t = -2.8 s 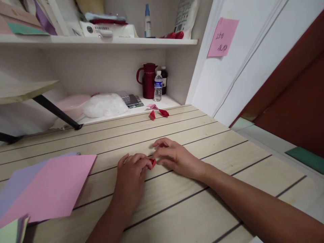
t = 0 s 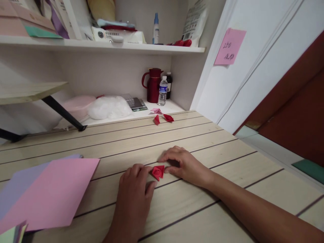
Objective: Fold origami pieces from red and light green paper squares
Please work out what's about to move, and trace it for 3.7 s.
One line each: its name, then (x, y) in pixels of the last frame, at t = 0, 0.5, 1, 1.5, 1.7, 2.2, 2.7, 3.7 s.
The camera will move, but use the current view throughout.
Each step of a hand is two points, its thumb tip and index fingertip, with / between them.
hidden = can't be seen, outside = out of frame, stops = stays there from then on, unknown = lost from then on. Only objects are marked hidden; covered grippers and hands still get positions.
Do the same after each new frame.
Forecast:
red origami piece: (158, 172) (161, 178) (160, 178) (158, 173) (158, 173) (158, 172) (159, 170) (161, 168)
left hand: (150, 182)/(153, 172) (148, 186)/(153, 184) (147, 186)/(152, 186) (150, 183)/(153, 180) (152, 181)/(153, 179) (150, 180)/(154, 179) (149, 181)/(152, 179) (148, 173)/(150, 178)
right hand: (164, 170)/(160, 164) (164, 173)/(168, 178) (165, 174)/(167, 177) (164, 176)/(165, 171) (164, 176)/(165, 171) (164, 176)/(165, 170) (166, 171)/(163, 163) (173, 161)/(162, 156)

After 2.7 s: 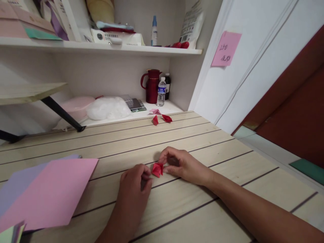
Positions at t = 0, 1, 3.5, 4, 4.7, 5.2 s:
stack of multicolored paper squares: (13, 234) (13, 234) (13, 234) (13, 234) (13, 234) outside
light green paper square: (6, 236) (6, 236) (6, 236) (6, 236) (6, 236) outside
left hand: (148, 181)/(151, 178) (146, 173)/(148, 177) unknown
right hand: (164, 170)/(161, 162) (171, 161)/(161, 156) unknown

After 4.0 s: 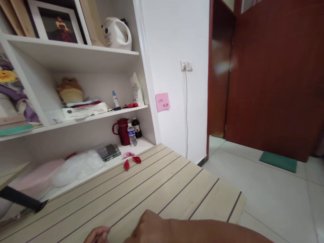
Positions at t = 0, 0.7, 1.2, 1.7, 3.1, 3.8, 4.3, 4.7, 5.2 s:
stack of multicolored paper squares: hidden hidden hidden hidden outside (97, 206) (73, 217) (41, 232) outside

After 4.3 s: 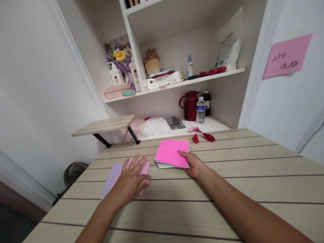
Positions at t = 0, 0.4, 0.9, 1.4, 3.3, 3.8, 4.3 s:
stack of multicolored paper squares: (162, 153) (150, 152) (133, 150) (116, 177) (115, 180) stops
pile of pink and lavender paper squares: (124, 179) (125, 180) (124, 179) (108, 204) stops
light green paper square: hidden hidden hidden (118, 173) (113, 175) (114, 175) (135, 177)
left hand: (148, 181)/(152, 181) (140, 173)/(143, 167) (122, 199)/(129, 182) (112, 199)/(115, 202) unknown

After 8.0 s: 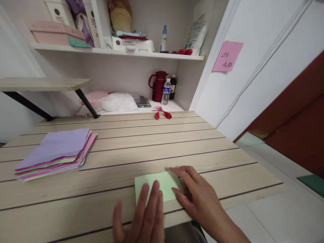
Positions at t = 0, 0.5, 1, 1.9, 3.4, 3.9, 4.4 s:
light green paper square: (158, 188) (159, 191) (153, 201) (153, 197) (151, 201) (156, 207) (155, 190)
left hand: (153, 208)/(161, 192) (153, 218)/(162, 200) (154, 228)/(157, 208) (157, 223)/(163, 202) unknown
right hand: (180, 189)/(170, 170) (177, 237)/(166, 193) (174, 198)/(174, 201) (168, 184)/(169, 181) (171, 222)/(163, 201) (168, 219)/(170, 224) (153, 208)/(159, 210)

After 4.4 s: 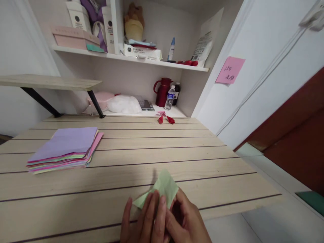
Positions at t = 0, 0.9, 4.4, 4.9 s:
light green paper square: (161, 191) (161, 208) (132, 238) (155, 160)
left hand: (162, 223)/(165, 204) (149, 230)/(156, 213) unknown
right hand: (160, 207)/(164, 210) (177, 212)/(167, 209) (142, 234)/(134, 200) (156, 136)/(146, 144)

